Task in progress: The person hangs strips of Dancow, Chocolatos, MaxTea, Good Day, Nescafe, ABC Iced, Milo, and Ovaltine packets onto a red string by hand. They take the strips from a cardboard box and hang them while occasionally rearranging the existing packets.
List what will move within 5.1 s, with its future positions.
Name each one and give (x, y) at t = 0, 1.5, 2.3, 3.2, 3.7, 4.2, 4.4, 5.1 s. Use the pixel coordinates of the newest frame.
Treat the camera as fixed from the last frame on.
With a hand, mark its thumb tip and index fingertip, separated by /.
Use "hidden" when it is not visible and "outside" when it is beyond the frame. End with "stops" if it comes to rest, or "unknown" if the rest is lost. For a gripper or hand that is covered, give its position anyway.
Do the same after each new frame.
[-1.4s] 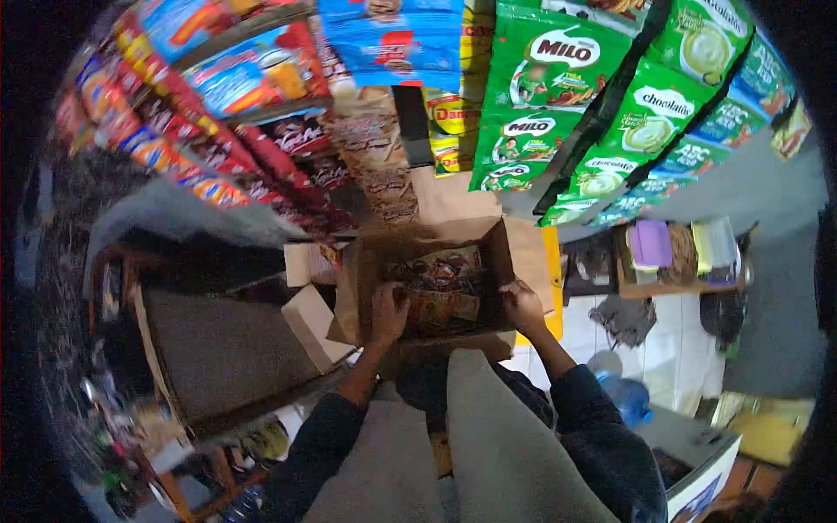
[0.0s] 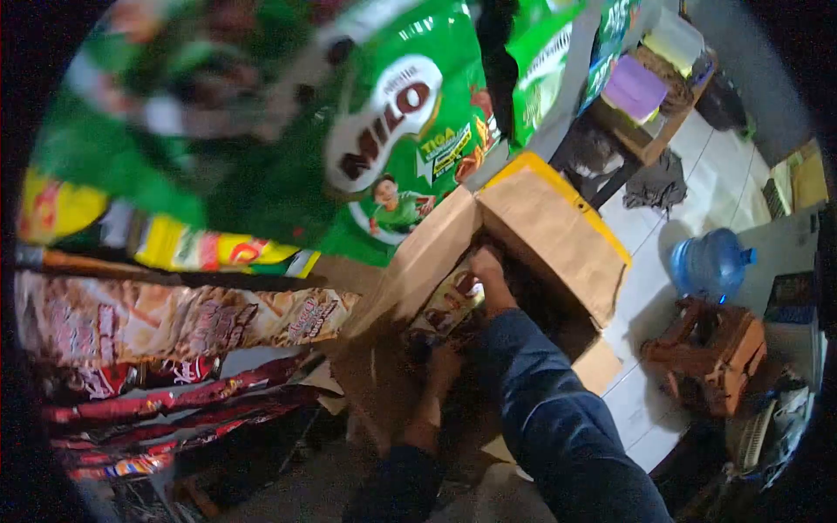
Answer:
long yellow MaxTea sachet strip: (451, 301) outside outside outside (387, 520) hidden hidden hidden
orange and blue Ovaltine sachet strip: (425, 339) outside outside hidden outside hidden hidden hidden
left hand: (459, 353)/(461, 343) outside outside outside outside unknown
right hand: (469, 266)/(472, 258) outside (390, 479)/(362, 465) (555, 466)/(693, 369) (589, 399)/(610, 368) unknown

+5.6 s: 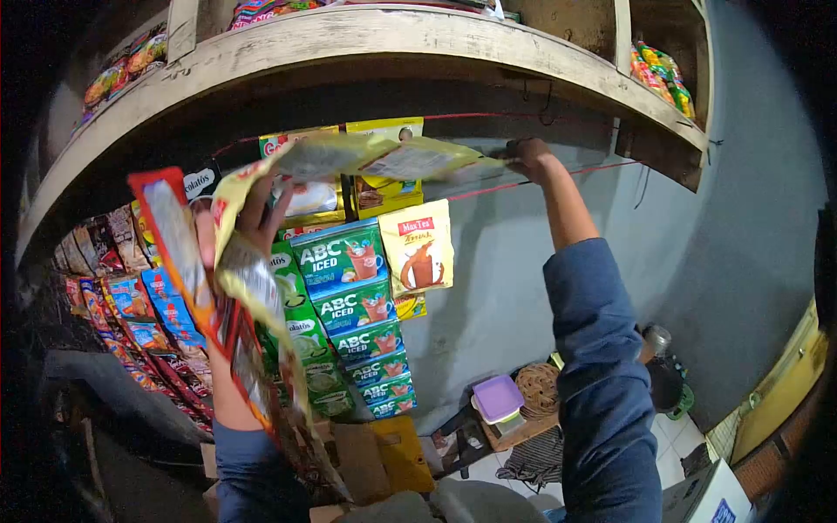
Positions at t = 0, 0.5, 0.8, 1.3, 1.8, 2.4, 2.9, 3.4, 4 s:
long yellow MaxTea sachet strip: (327, 154) (404, 269) (440, 279) (432, 292) (431, 306) (436, 307) (440, 314) stops
orange and blue Ovaltine sachet strip: (209, 307) (368, 249) (414, 244) (398, 256) (355, 290) (405, 296) (402, 301) (363, 401) outside
left hand: (218, 227)/(246, 217) (316, 160)/(345, 151) (389, 171)/(409, 175) (378, 207)/(389, 218) (336, 233)/(353, 236) (371, 251)/(384, 242) (371, 267)/(381, 258) (360, 379)/(357, 361) (295, 513)/(311, 513)
right hand: (512, 149)/(507, 142) (428, 197)/(425, 180) (450, 161)/(434, 190) (441, 202)/(436, 202) (434, 224)/(434, 222) (440, 221)/(450, 219) (464, 233)/(477, 226) (371, 413)/(375, 405) outside

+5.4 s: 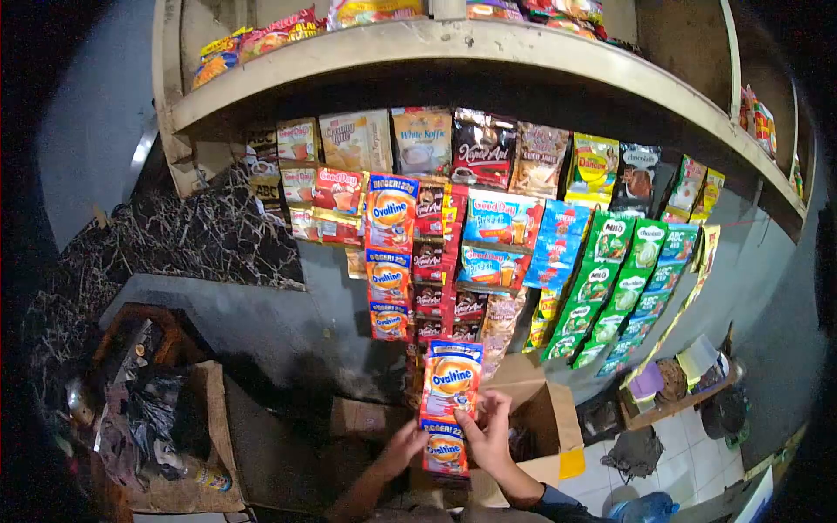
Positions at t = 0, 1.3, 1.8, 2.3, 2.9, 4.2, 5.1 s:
orange and blue Ovaltine sachet strip: (449, 405) (268, 199) (252, 213) (257, 207) stops
orange and blue Ovaltine sachet strip: (390, 261) (390, 261) (390, 261) (390, 261) (387, 259) (338, 250) (341, 265)
short red Good Day sachet strip: (337, 207) (337, 207) (337, 207) (291, 203) (303, 203) (285, 199) (285, 199)
dark red Kapal Api sachet strip: (429, 268) (429, 268) (429, 268) (429, 268) (429, 268) (421, 283) (383, 272)
long red sachet strip with yellow band: (451, 268) (451, 268) (451, 268) (451, 268) (451, 268) (438, 296) (419, 300)
left hand: (422, 428)/(431, 417) (262, 167)/(266, 158) (245, 189)/(243, 181) (277, 182)/(263, 160) (294, 185)/(293, 156) (323, 193)/(318, 168) (366, 209)/(367, 172)
right hand: (461, 412)/(480, 391) (318, 149)/(326, 146) (369, 175)/(373, 173) (315, 174)/(315, 173) (393, 181)/(403, 180) (430, 186)/(433, 176) (406, 197)/(399, 180)

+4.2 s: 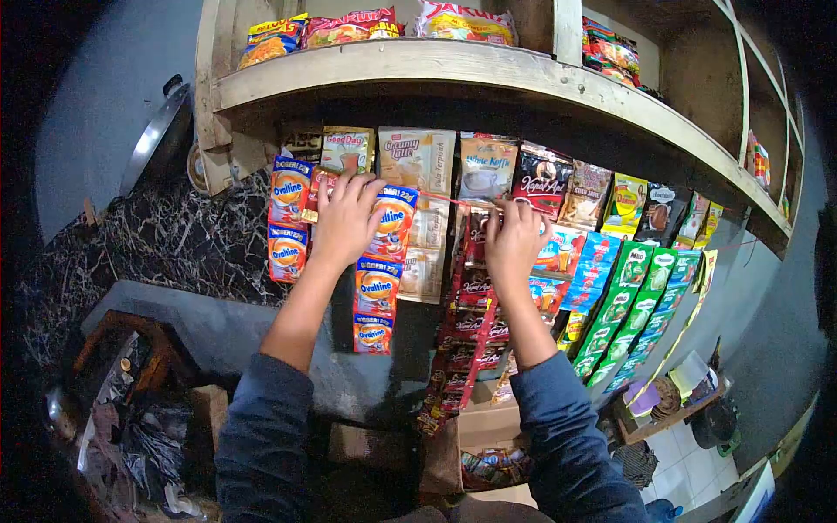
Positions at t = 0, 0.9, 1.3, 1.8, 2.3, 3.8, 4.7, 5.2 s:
orange and blue Ovaltine sachet strip: (381, 272) (382, 288) stops
dark red Kapal Api sachet strip: (468, 307) (429, 297) (429, 298) (427, 298) (450, 294) stops
long red sachet strip with yellow band: (487, 320) (468, 325) (471, 314) (462, 314) (473, 296) stops
left hand: (382, 209)/(380, 182) (428, 230)/(436, 193) (428, 230)/(438, 193) (428, 230)/(450, 199) (433, 225)/(458, 199) (490, 464)/(491, 451) (496, 464)/(496, 453) (498, 460)/(498, 449)
right hand: (498, 212)/(502, 203) (474, 221)/(469, 204) (514, 228)/(514, 211) (492, 214)/(489, 208) (578, 245)/(592, 239) (539, 463)/(544, 457) (518, 460)/(525, 453) (522, 455)/(523, 456)

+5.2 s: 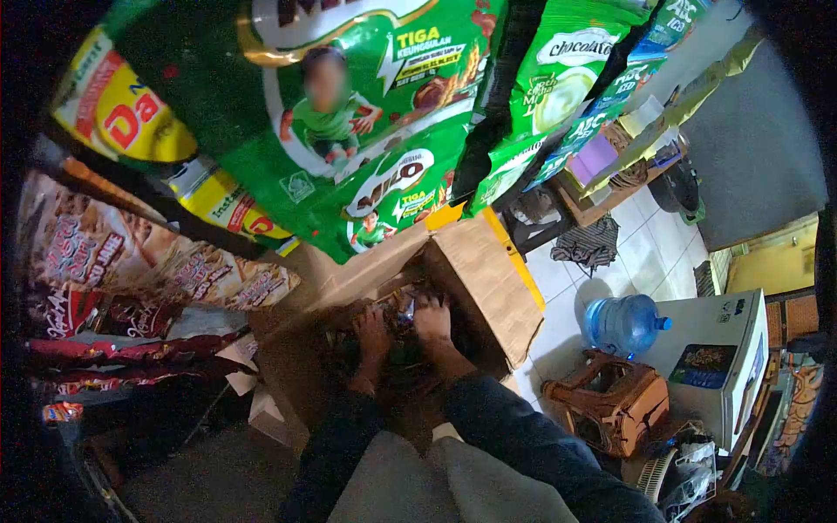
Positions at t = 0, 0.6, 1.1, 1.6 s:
purple sachet strip: hidden (430, 346) (371, 431) hidden
brown and blue sachet strip: hidden (379, 376) (292, 456) (317, 499)
left hand: (387, 325)/(380, 305) (361, 373)/(357, 372) (255, 434)/(256, 446) (287, 508)/(309, 481)
right hand: (416, 313)/(421, 310) (467, 338)/(461, 325) (432, 417)/(418, 394) unknown

